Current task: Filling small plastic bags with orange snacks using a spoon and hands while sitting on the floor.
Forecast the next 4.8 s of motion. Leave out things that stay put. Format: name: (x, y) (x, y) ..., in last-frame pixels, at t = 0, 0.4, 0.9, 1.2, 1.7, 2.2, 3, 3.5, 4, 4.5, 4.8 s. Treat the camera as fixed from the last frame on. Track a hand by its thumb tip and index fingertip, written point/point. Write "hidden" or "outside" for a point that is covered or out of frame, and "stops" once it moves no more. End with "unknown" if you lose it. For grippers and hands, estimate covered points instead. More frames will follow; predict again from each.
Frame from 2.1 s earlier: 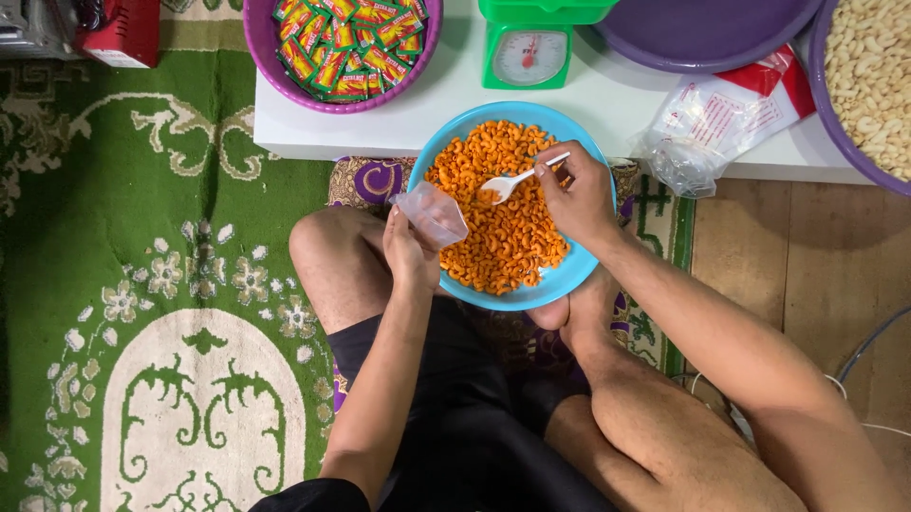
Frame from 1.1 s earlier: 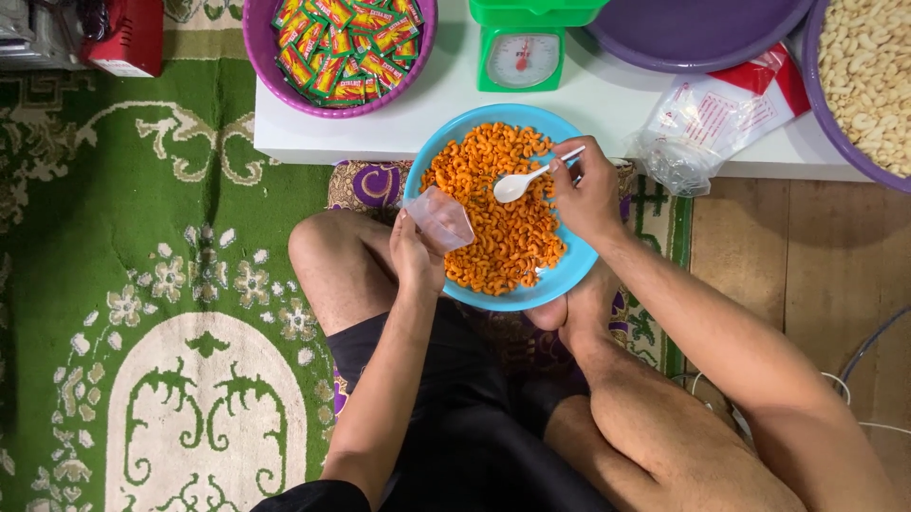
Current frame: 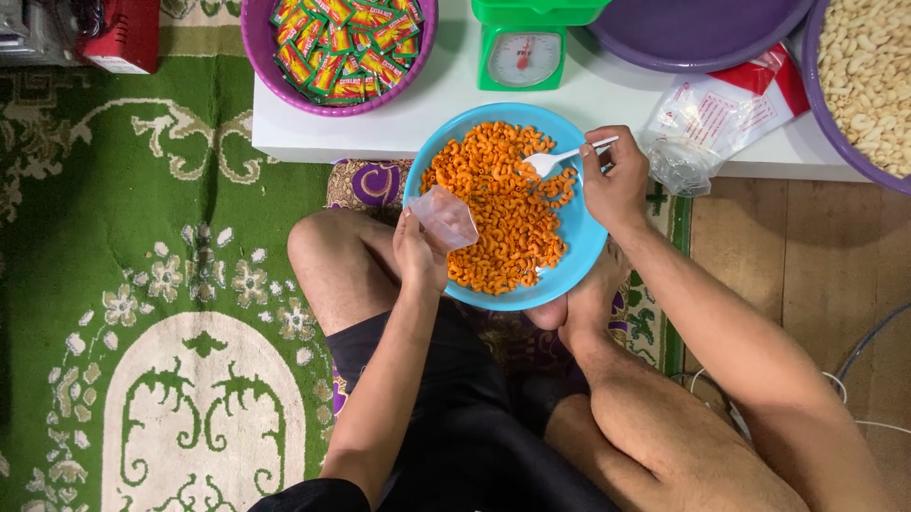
white plastic spoon: (564, 156) (565, 157) (567, 156) (546, 164) (557, 162) (525, 160) (541, 136) (549, 127) (554, 139) (565, 148) (569, 139)
small clear plastic bag: (444, 219) (445, 219) (448, 219) (450, 219) (450, 218) (459, 206) (457, 207) (444, 209) (450, 210) (459, 208) (464, 199)
left hand: (404, 213)/(417, 203) (405, 213)/(420, 207) (409, 214)/(421, 204) (411, 214)/(422, 204) (411, 214)/(422, 203) (423, 203)/(431, 192) (415, 208)/(420, 196) (405, 208)/(416, 195) (409, 210)/(421, 197) (417, 206)/(426, 194) (423, 197)/(428, 187)
right hand: (592, 145)/(589, 139) (594, 148)/(596, 141) (596, 145)/(600, 136) (569, 153)/(568, 147) (587, 149)/(588, 141) (562, 149)/(562, 140) (566, 130)/(564, 125) (566, 124)/(559, 126) (586, 133)/(585, 127) (595, 144)/(595, 136) (607, 131)/(612, 122)

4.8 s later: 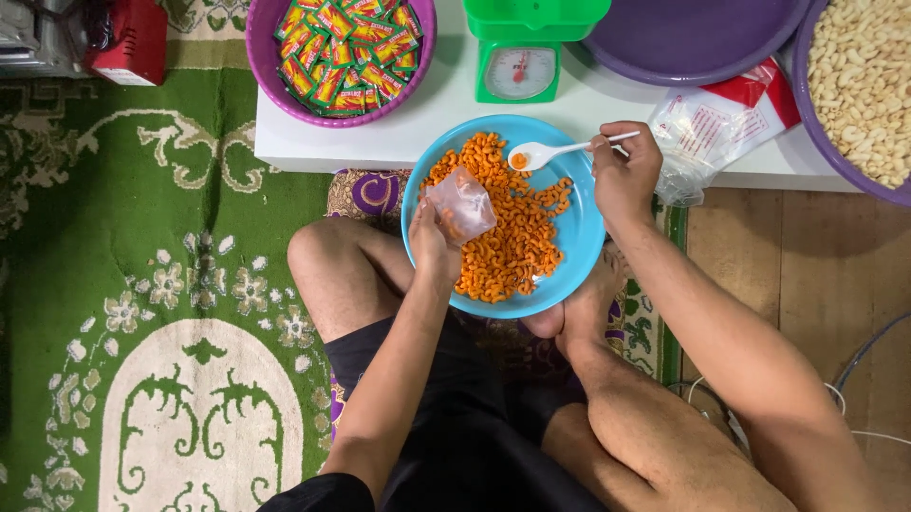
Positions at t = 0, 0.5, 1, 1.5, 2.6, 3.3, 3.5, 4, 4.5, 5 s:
white plastic spoon: (564, 148) (530, 159) (476, 182) (481, 185) (556, 159) (555, 172) (557, 170) (561, 173) (554, 179) (545, 181)
small clear plastic bag: (461, 206) (466, 199) (473, 191) (478, 196) (440, 214) (442, 222) stops
left hand: (422, 204)/(426, 194) (426, 203)/(431, 192) (445, 200)/(453, 187) (446, 200)/(452, 186) (408, 215)/(421, 204) stops
right hand: (601, 140)/(606, 132) (571, 145)/(572, 136) (508, 187)/(497, 192) (512, 193)/(508, 200) (587, 147)/(582, 139) (584, 164)/(585, 155) (586, 161)/(587, 153) (589, 161)/(590, 152) (585, 167)/(586, 160) (576, 167)/(577, 161)

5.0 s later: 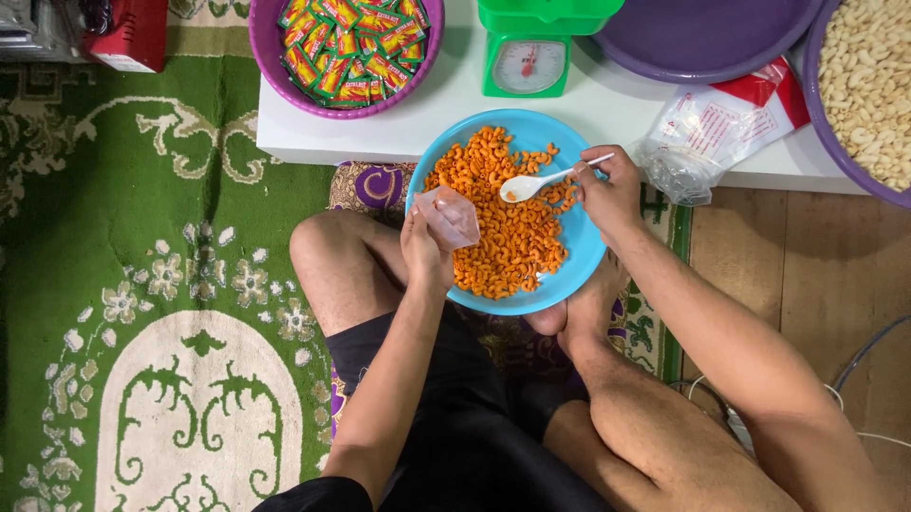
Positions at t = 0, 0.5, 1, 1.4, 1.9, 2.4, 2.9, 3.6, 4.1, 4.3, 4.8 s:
white plastic spoon: (549, 178) (505, 193) (541, 179) (545, 180) (532, 181) (548, 174) (500, 195) (486, 215) (532, 169) (526, 178) (526, 178)
small clear plastic bag: (448, 218) (463, 208) (449, 211) (450, 212) (451, 212) (456, 212) (469, 207) (473, 214) (500, 207) (499, 203) (498, 200)
left hand: (413, 211)/(424, 198) (427, 201)/(438, 189) (418, 208)/(427, 197) (417, 205)/(429, 197) (421, 207)/(431, 196) (424, 210)/(433, 195) (437, 202)/(445, 190) (437, 201)/(448, 191) (476, 232)/(474, 185) (491, 235)/(476, 186) (495, 229)/(477, 179)
right hand: (581, 164)/(582, 158) (530, 183)/(525, 185) (563, 169)/(560, 162) (575, 170)/(575, 165) (557, 172)/(554, 168) (583, 163)/(585, 158) (527, 186)/(520, 190) (506, 203)/(498, 204) (567, 155)/(563, 147) (557, 165)/(555, 157) (556, 162)/(552, 154)

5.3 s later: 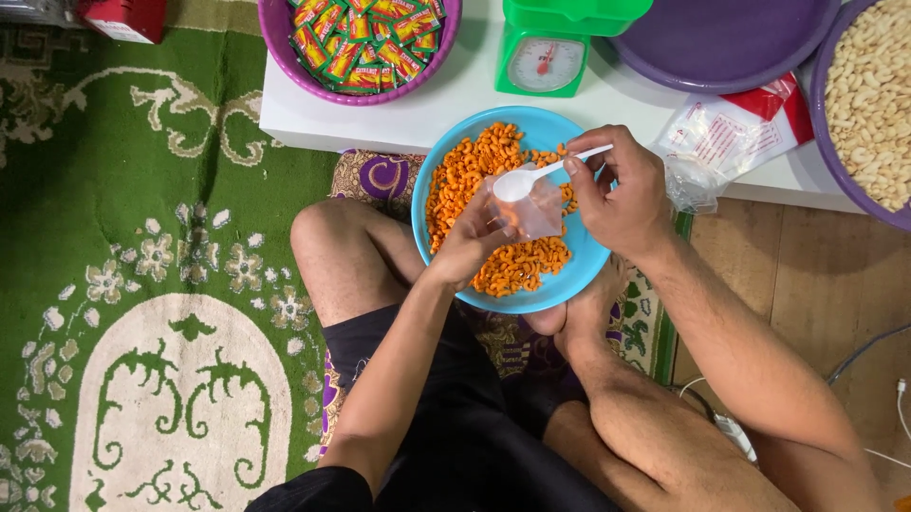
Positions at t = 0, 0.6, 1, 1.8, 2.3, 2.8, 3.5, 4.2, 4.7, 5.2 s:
white plastic spoon: (544, 171) (548, 168) (553, 165) (546, 171) (546, 171) (546, 170) (529, 194) (533, 191) (569, 151) (531, 174)
small clear plastic bag: (524, 208) (522, 195) (524, 195) (528, 201) (531, 202) (529, 203) (510, 191) (512, 194) (452, 202) (446, 206)
left hand: (512, 231)/(506, 178) (510, 219)/(496, 175) (507, 213)/(495, 171) (512, 215)/(505, 171) (520, 222)/(509, 181) (521, 228)/(507, 172) (467, 175)/(491, 177) (469, 173)/(496, 175) (409, 181)/(443, 192) (400, 191)/(436, 199)
right hand: (577, 156)/(577, 149) (581, 153)/(580, 146) (584, 153)/(583, 145) (579, 156)/(578, 148) (577, 157)/(577, 147) (579, 158)/(579, 151) (550, 182)/(540, 180) (553, 181)/(543, 179) (598, 141)/(595, 133) (547, 174)/(546, 166)

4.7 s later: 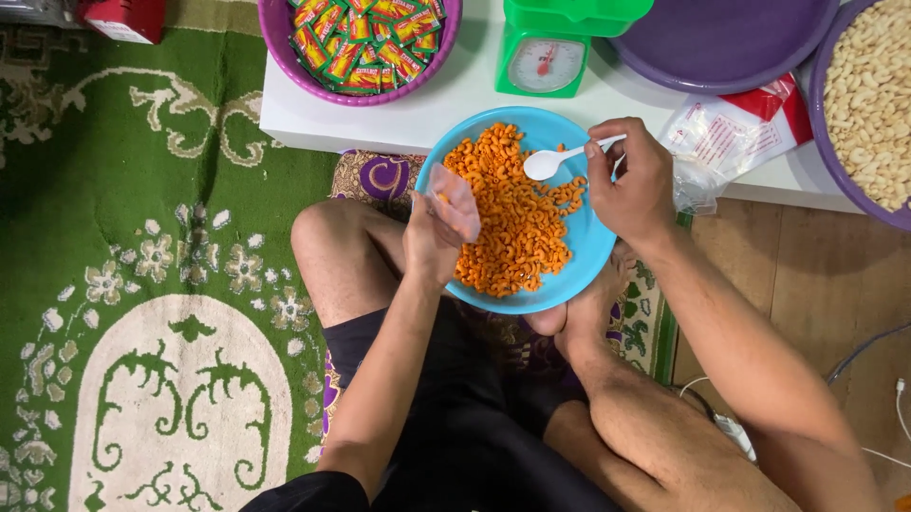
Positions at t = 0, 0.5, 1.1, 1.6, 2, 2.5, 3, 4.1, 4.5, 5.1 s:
white plastic spoon: (569, 152) (532, 175) (554, 173) (552, 176) (555, 176) (549, 184) (546, 182) (531, 158) (502, 190) (555, 129)
small clear plastic bag: (453, 203) (447, 207) (452, 209) (454, 209) (454, 208) (455, 209) (456, 207) (474, 194) (480, 192) (451, 198)
left hand: (410, 182)/(444, 193) (401, 193)/(437, 201) (407, 194)/(443, 205) (411, 196)/(448, 199) (411, 196)/(448, 199) (412, 195)/(450, 197) (411, 195)/(448, 200) (423, 182)/(444, 199) (430, 184)/(460, 179) (408, 180)/(446, 192)
right hand: (598, 142)/(596, 134) (548, 175)/(547, 167) (580, 168)/(579, 160) (582, 169)/(583, 161) (588, 166)/(589, 159) (580, 172)/(579, 165) (577, 172)/(578, 163) (572, 150)/(574, 142) (528, 182)/(518, 181) (591, 124)/(588, 120)

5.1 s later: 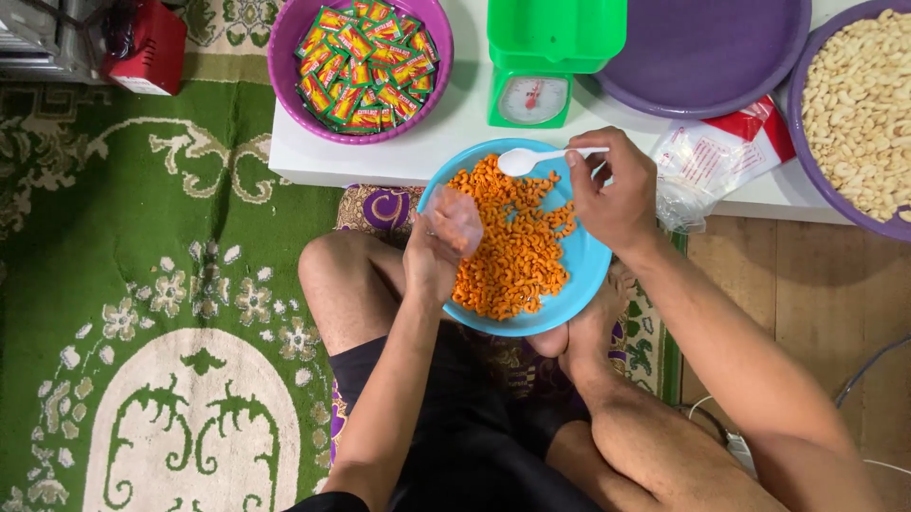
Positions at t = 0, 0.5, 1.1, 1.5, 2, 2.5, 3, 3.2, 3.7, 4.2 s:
white plastic spoon: (545, 155) (528, 157) (582, 169) (556, 188) (587, 172) (538, 211) (597, 196) (592, 227) (553, 224) (566, 211)
small clear plastic bag: (453, 222) (463, 228) stops
left hand: (412, 207)/(447, 216) (419, 216)/(460, 217) stops
right hand: (578, 149)/(575, 146) (552, 159)/(547, 153) (600, 172)/(592, 157) (582, 186)/(575, 171) (603, 172)/(587, 156) (551, 208)/(539, 191) (609, 180)/(596, 157) (607, 204)/(602, 178) (563, 217)/(561, 195) (589, 195)/(589, 172)

